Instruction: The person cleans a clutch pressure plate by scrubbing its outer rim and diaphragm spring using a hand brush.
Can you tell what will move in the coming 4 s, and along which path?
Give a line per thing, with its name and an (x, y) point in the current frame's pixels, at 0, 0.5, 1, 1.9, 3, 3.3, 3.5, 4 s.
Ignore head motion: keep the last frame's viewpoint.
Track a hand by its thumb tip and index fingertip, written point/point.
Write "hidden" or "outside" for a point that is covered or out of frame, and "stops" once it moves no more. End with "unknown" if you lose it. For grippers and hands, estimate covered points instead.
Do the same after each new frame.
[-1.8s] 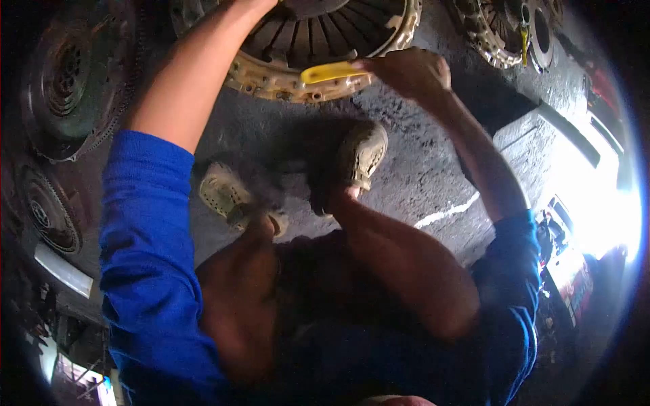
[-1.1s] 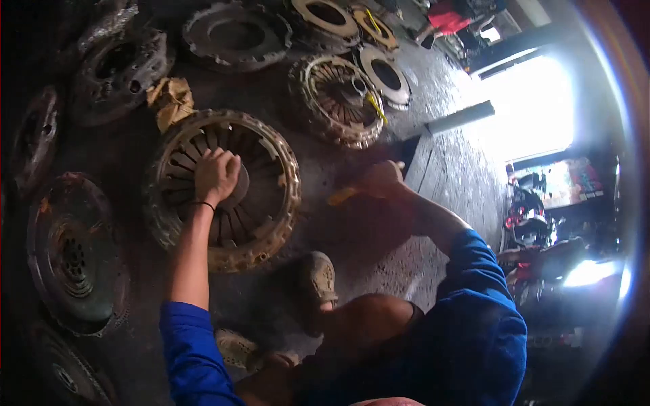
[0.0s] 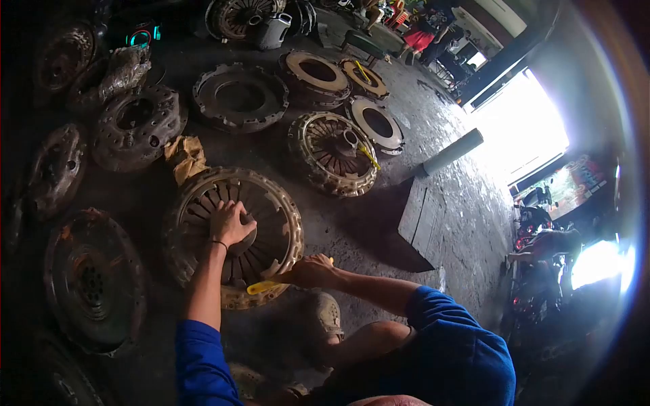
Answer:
yellow hand wire brush: (276, 283) (287, 323) (279, 310) (279, 307) (302, 263) (262, 281) (303, 273) (301, 269)
left hand: (253, 223)/(241, 214) (258, 225)/(239, 213) (245, 225)/(219, 200) (221, 210)/(212, 187) (241, 214)/(228, 216) (251, 209)/(236, 193) (251, 215)/(236, 199) (254, 215)/(238, 195)
right hand: (280, 285)/(297, 282) (303, 323)/(299, 319) (290, 313)/(298, 313) (289, 308)/(296, 308) (309, 263)/(312, 261) (276, 276)/(275, 274) (314, 273)/(301, 275) (308, 267)/(300, 270)

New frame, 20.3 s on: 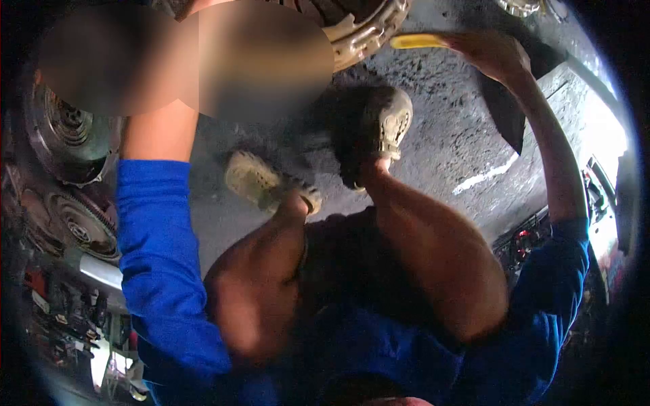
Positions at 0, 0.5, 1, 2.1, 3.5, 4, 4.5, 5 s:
yellow hand wire brush: hidden hidden (470, 39) (417, 21) (445, 48) (436, 19) (442, 15) (441, 21)

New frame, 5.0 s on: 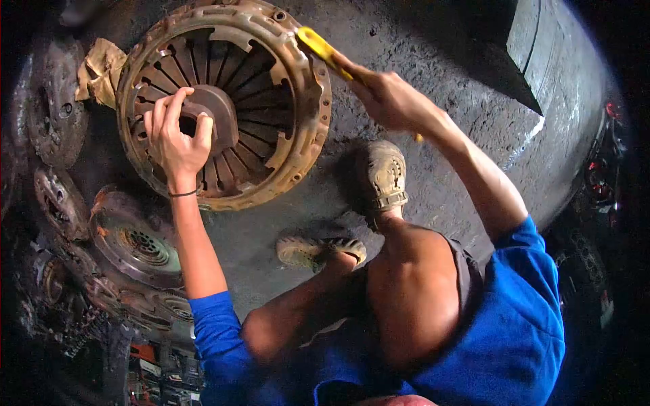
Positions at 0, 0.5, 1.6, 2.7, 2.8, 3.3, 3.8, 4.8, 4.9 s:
yellow hand wire brush: (350, 76) (360, 86) (428, 121) (408, 115) (407, 113) (393, 96) (311, 9) (373, 77) (371, 58)
right hand: (345, 78)/(333, 50) (354, 85)/(340, 57) (426, 126)/(425, 101) (404, 129)/(405, 99) (403, 127)/(405, 97) (398, 104)/(395, 83) (326, 16)/(308, 6) (365, 73)/(348, 45) (357, 66)/(340, 40)

